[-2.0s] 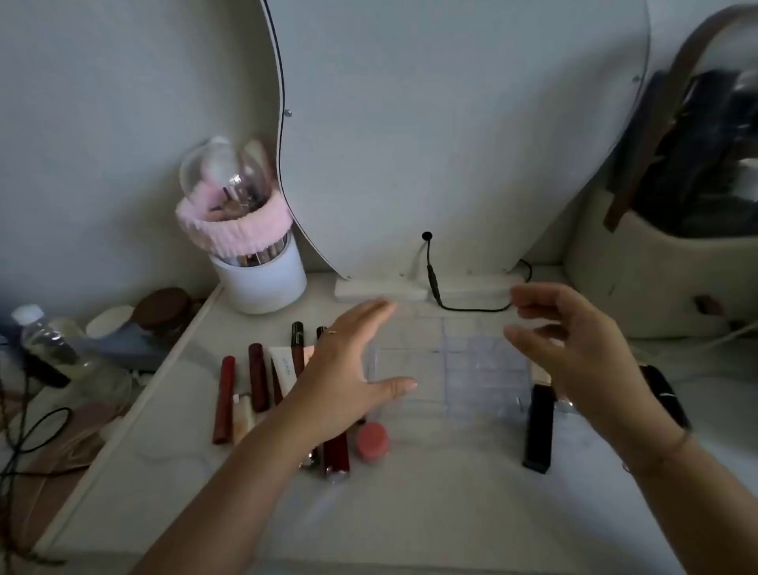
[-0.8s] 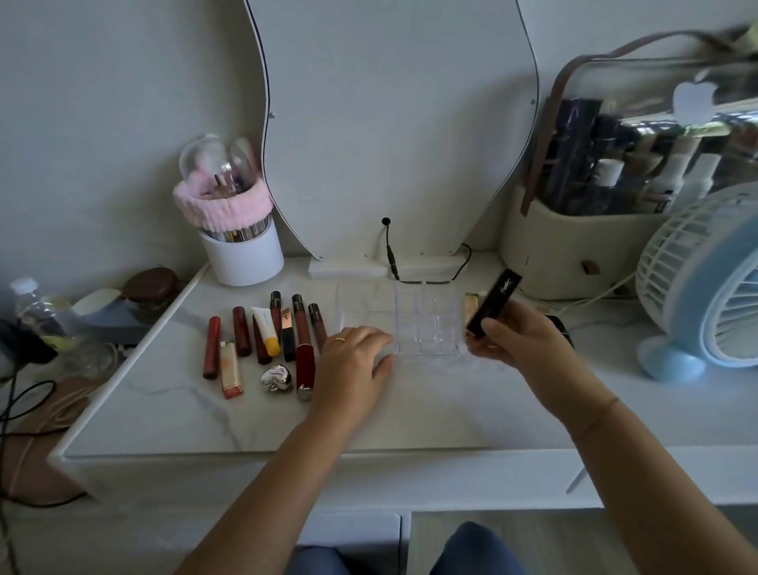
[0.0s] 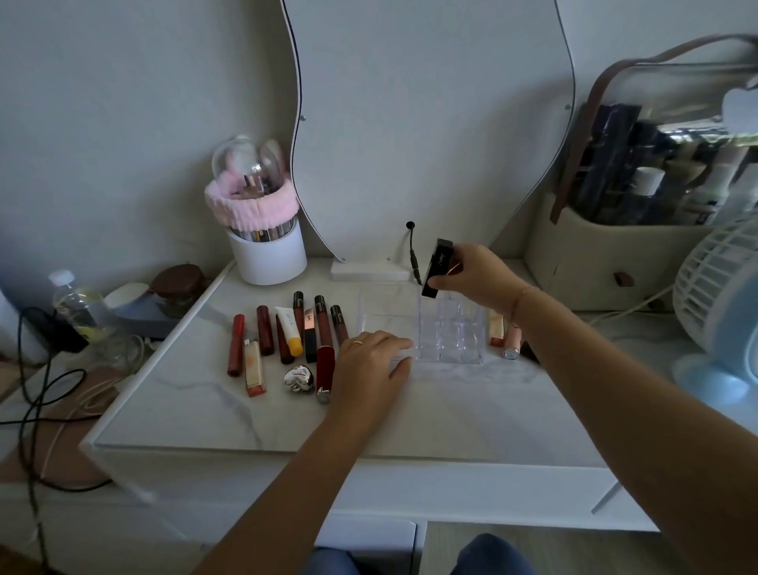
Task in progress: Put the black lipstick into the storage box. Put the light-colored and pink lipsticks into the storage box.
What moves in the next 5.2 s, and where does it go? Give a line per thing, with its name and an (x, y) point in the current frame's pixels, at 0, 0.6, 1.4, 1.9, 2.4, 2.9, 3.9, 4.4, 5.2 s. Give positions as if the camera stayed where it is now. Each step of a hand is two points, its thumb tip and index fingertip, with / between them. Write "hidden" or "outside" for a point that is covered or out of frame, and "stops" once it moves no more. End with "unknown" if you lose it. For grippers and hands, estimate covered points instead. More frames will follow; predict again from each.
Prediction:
black square lipstick: (437, 268) (427, 297) stops
black rounded lipstick: hidden hidden (547, 353) (525, 319) (455, 271) (441, 292) stops
gold lipstick: (496, 328) (496, 328) (496, 328) (496, 328) (496, 328) (496, 328) (496, 328) (495, 323) (502, 297)
right hand: (429, 281)/(434, 273) (429, 284)/(428, 275) (538, 363)/(546, 343) (519, 318)/(523, 313) (453, 266)/(453, 256) (435, 287)/(439, 273) (495, 341)/(501, 306) (481, 348)/(480, 299) (497, 291)/(498, 262)

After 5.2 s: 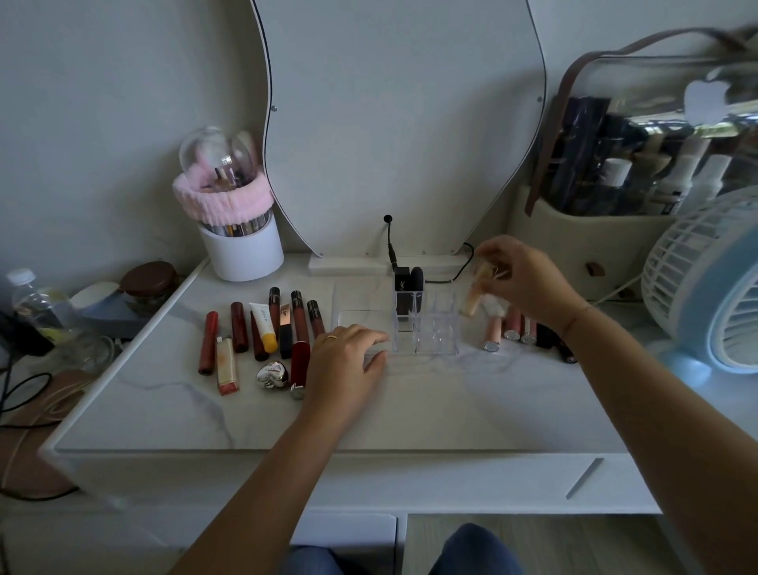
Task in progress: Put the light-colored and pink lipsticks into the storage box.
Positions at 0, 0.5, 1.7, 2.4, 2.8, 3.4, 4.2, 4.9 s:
gold lipstick: (477, 288) (440, 281) (444, 292) stops
peach lipstick with silver end: (493, 333) (493, 333) (493, 333) (493, 333) (487, 338) (472, 308) (406, 310) (406, 310)
right hand: (473, 283)/(474, 254) (440, 270)/(435, 251) (474, 353)/(484, 322) (483, 340)/(482, 319) (477, 361)/(474, 312) (474, 303)/(466, 288) (409, 297)/(406, 288) (502, 339)/(508, 304)

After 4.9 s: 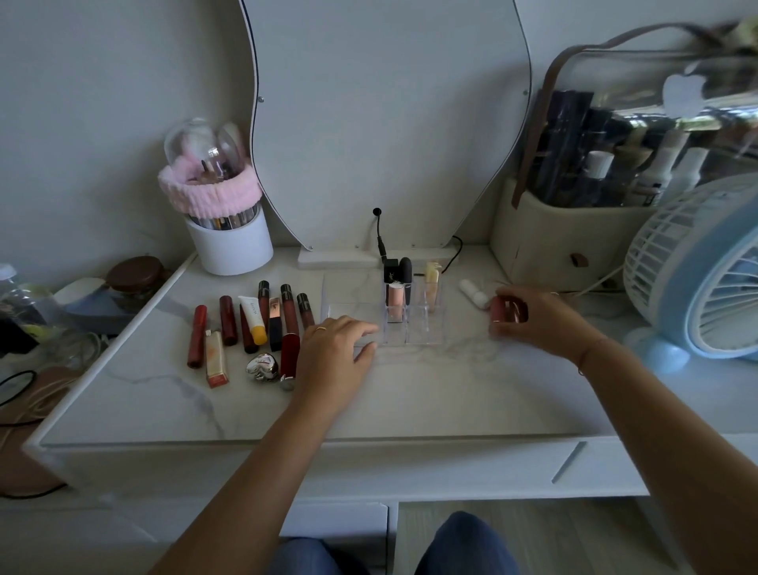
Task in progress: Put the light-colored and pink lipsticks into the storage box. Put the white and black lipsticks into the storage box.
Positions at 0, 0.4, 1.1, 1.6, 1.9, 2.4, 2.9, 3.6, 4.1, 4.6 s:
pink round lipstick: (497, 315) (485, 292) (426, 281) (411, 299) stops
pink and silver lipstick: (516, 316) (516, 316) (516, 316) (516, 316) (516, 316) (517, 317) (474, 297) (436, 294) (436, 301) (436, 301)
right hand: (490, 329)/(496, 295) (469, 317)/(480, 272) (422, 279)/(420, 269) (415, 291)/(411, 277) (421, 288)/(421, 275) (508, 335)/(507, 297) (450, 316)/(461, 279) (438, 281)/(438, 270) (463, 287)/(464, 276) (519, 313)/(524, 309)

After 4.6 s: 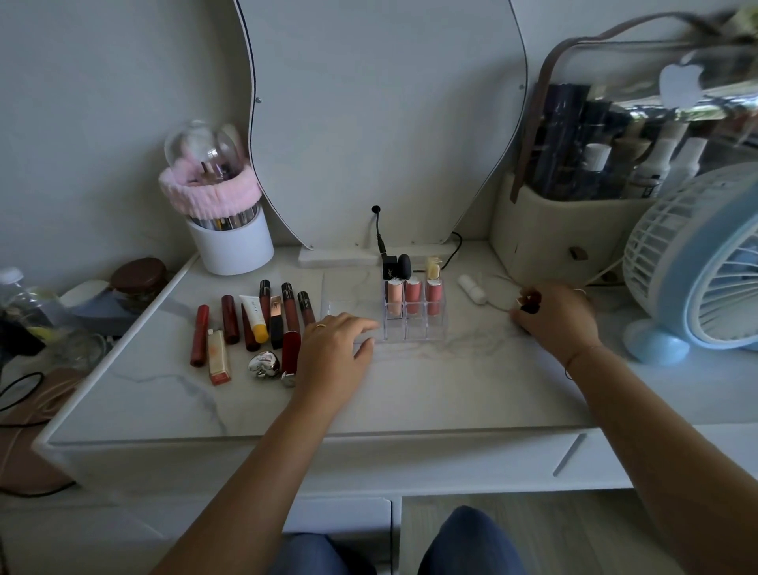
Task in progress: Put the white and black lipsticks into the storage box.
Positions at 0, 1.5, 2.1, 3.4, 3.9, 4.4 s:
black and gold square lipstick: (529, 303) (395, 316) stops
black bullet lipstick with silver band: hidden hidden (468, 290) (417, 314) stops
white rounded lipstick: (473, 289) (473, 289) hidden (474, 287) (469, 280) (445, 295)
right hand: (518, 307)/(523, 303) (501, 302)/(504, 286) (467, 288)/(467, 270) (468, 295)/(480, 284) (462, 282)/(468, 272) (439, 299)/(445, 279)

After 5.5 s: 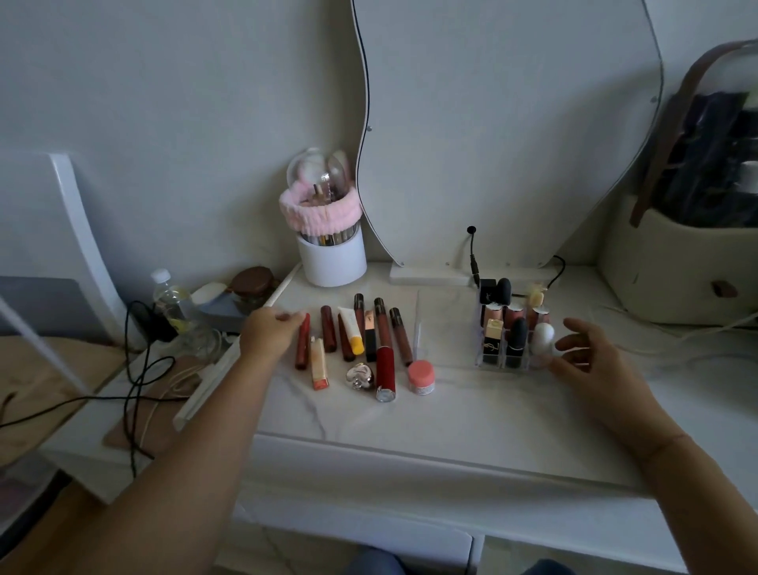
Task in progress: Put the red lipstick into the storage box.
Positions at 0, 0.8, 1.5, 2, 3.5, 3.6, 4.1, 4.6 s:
long bright red lip tint: (303, 341) (300, 293) (428, 292) stops
dark red lip tint: (328, 330) (328, 330) hidden hidden (328, 334) (326, 334) (327, 275) (451, 262)
left hand: (301, 312)/(295, 324) (307, 264)/(298, 261) (430, 275)/(427, 263) (431, 274)/(427, 262) (335, 309)/(319, 310) (335, 310)/(322, 309) (321, 245)/(319, 243) (457, 239)/(457, 225)
right hand: (540, 356)/(560, 317) (544, 352)/(561, 316) (544, 351)/(558, 317) (540, 353)/(555, 319) (537, 356)/(541, 332) stops

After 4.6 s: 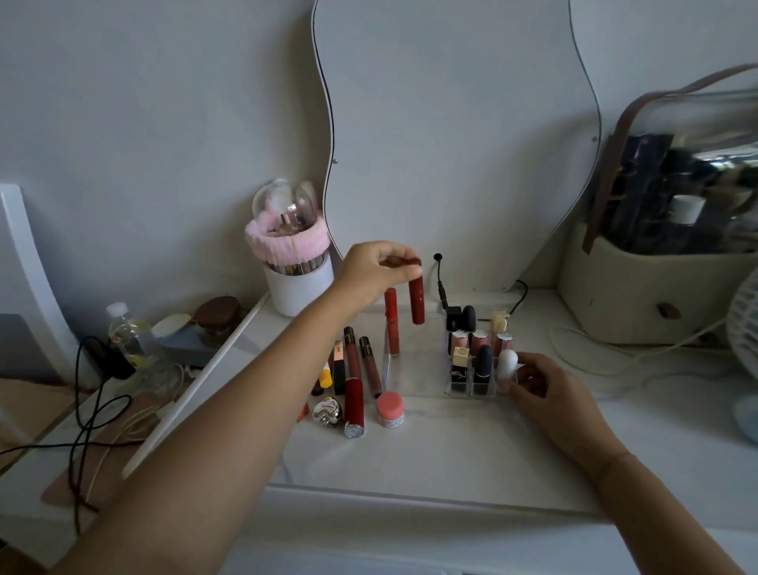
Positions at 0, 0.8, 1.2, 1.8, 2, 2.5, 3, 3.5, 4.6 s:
dark red lip tint: (416, 292) (405, 329) stops
slim crimson lip tint: (309, 374) (309, 374) (309, 374) (309, 374) (309, 374) (309, 374) (308, 371) (311, 346) (408, 330)
white tube with yellow cap: (326, 376) (326, 376) (322, 367) (295, 364) (294, 363) (287, 378) (287, 378) (287, 378) hidden
left hand: (421, 269)/(420, 256) (373, 281)/(370, 273) (339, 343)/(309, 349) (305, 338)/(306, 328) (320, 340)/(312, 333) (327, 343)/(312, 330) (326, 349)/(309, 360) (320, 319)/(320, 326) (418, 313)/(420, 290)

